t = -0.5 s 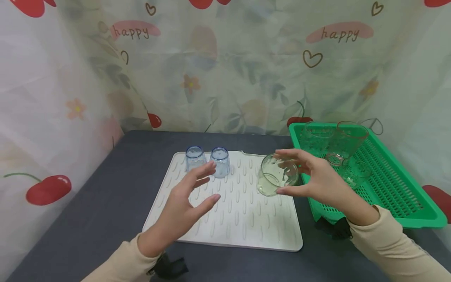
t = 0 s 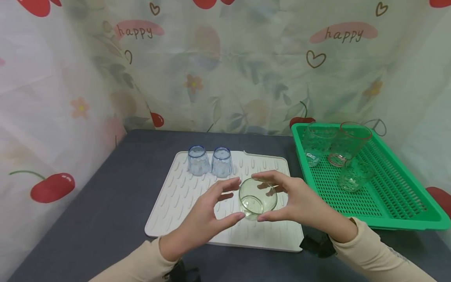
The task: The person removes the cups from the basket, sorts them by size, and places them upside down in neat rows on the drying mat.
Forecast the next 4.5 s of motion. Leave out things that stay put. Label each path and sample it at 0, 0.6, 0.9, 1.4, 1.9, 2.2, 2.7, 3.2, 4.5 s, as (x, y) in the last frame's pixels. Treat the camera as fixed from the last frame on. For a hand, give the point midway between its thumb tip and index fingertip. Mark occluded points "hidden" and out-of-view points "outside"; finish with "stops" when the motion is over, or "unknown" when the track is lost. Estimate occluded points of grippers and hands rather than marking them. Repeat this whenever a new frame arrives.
small green glass: (256, 198) (251, 205) (251, 205) (250, 202) (248, 201) (248, 201) (245, 197) (247, 194) (250, 158)
left hand: (242, 196) (245, 201) (244, 202) (241, 199) (240, 197) (239, 197) (232, 195) (224, 190) (197, 204)
right hand: (254, 195) (247, 201) (248, 202) (251, 199) (247, 205) (247, 207) (253, 201) (258, 188) (250, 150)

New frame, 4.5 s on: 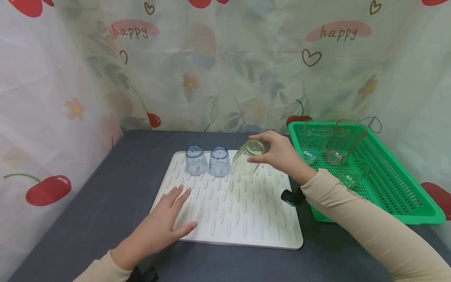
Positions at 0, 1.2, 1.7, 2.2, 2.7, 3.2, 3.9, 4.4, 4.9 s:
left hand: (195, 204) (191, 211) stops
right hand: (248, 149) (241, 154) (240, 156) (238, 156) (238, 156) (238, 156) (247, 144) (286, 126) (330, 135)

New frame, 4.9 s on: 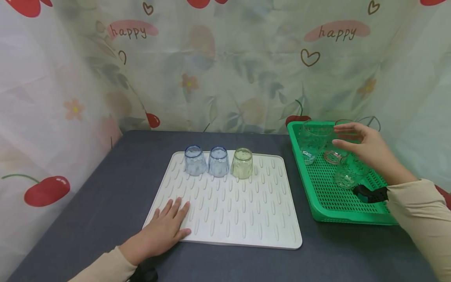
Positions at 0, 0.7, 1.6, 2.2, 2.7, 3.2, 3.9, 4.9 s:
small green glass: (350, 172) (350, 172) (350, 172) (351, 172) (346, 169) (336, 158) (294, 162) (247, 207)
right hand: (328, 135) (344, 144) (344, 159) (343, 163) (337, 160) (332, 148) (295, 156) (244, 203)

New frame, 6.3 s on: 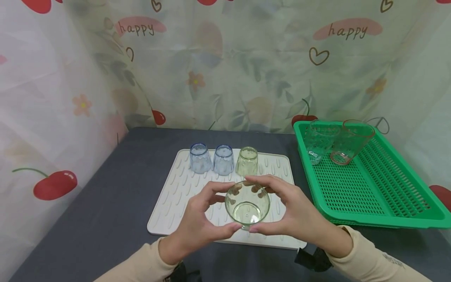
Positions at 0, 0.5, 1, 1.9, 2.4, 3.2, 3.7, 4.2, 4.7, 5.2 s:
small green glass: (247, 204) (247, 204) (246, 203) (249, 198) (258, 189) (277, 149) (281, 150) (280, 154) (277, 159) (274, 163)
left hand: (238, 202) (237, 201) (237, 200) (230, 194) (225, 187) (199, 186) (193, 196) (192, 205) (193, 209) (193, 210)
right hand: (247, 200) (249, 200) (246, 207) (259, 200) (272, 179) (280, 140) (279, 140) (278, 144) (272, 150) (269, 154)

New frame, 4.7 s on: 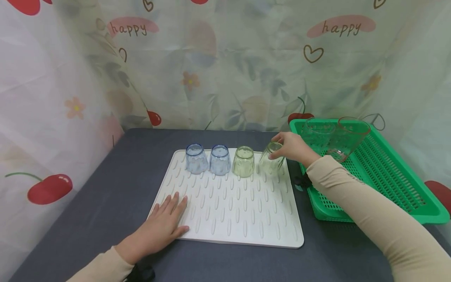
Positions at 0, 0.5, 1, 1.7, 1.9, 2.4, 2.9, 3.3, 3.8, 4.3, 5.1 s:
right hand: (268, 149) (265, 153) (264, 154) (264, 154) (264, 154) (265, 149) (277, 130) (304, 111) (315, 115) (317, 120) (316, 124)

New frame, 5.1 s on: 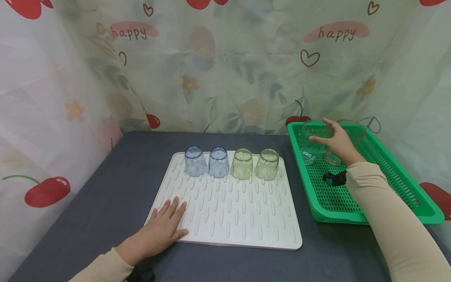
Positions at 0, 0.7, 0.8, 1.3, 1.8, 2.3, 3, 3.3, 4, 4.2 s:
tall clear glass: (313, 143) (313, 143) (313, 143) (313, 144) (319, 149) (333, 138) (295, 145) (270, 171) (243, 212) (240, 215)
right hand: (313, 127) (315, 130) (315, 130) (314, 132) (320, 133) (334, 118) (300, 133) (274, 161) (244, 205) (242, 210)

